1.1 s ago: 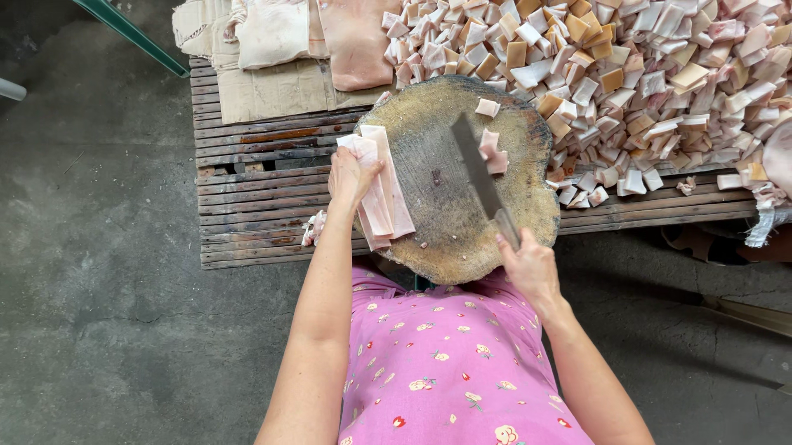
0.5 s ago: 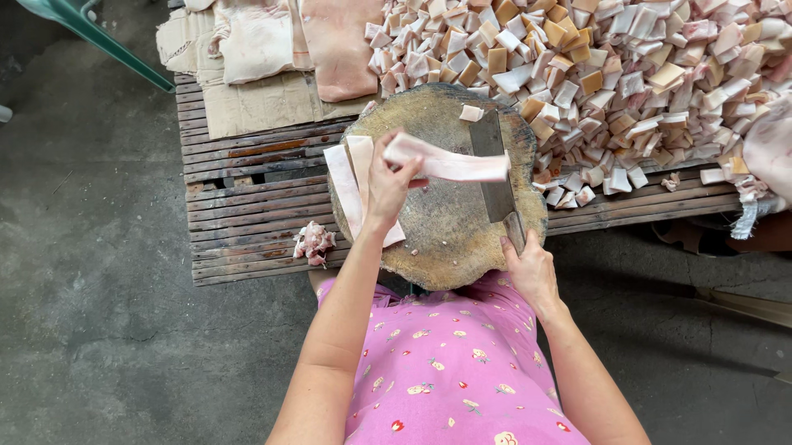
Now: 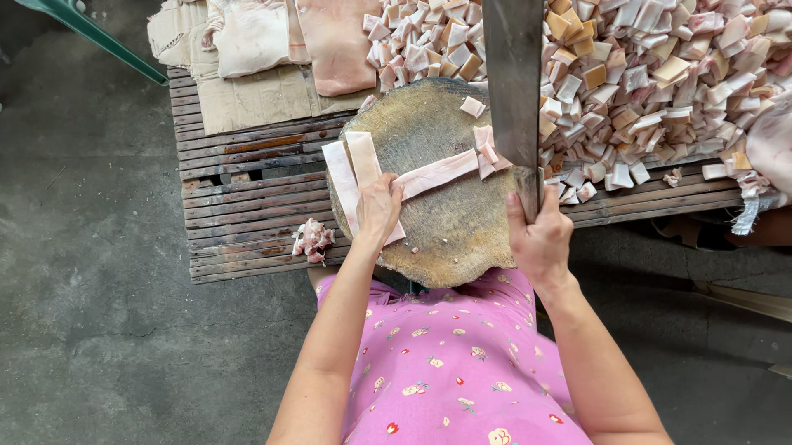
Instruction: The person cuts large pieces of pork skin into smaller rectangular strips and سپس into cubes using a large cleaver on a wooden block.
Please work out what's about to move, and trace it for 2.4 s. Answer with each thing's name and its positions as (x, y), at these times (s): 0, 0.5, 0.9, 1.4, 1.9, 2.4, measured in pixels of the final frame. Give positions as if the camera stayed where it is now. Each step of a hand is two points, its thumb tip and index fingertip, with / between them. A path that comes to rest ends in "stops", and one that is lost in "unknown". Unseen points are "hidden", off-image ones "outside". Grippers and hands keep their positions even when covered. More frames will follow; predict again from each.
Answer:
large steel cleaver: (514, 93) (496, 103) (469, 149) (462, 154) (449, 157) (471, 115)
left hand: (399, 185)/(394, 178) (402, 183)/(398, 174) (403, 184)/(398, 182) (410, 180)/(406, 177) (418, 176)/(414, 174) (423, 178)/(419, 179)
right hand: (510, 199)/(523, 199) (504, 198)/(517, 199) (486, 211)/(498, 217) (478, 215)/(492, 217) (469, 216)/(486, 214) (471, 212)/(484, 211)

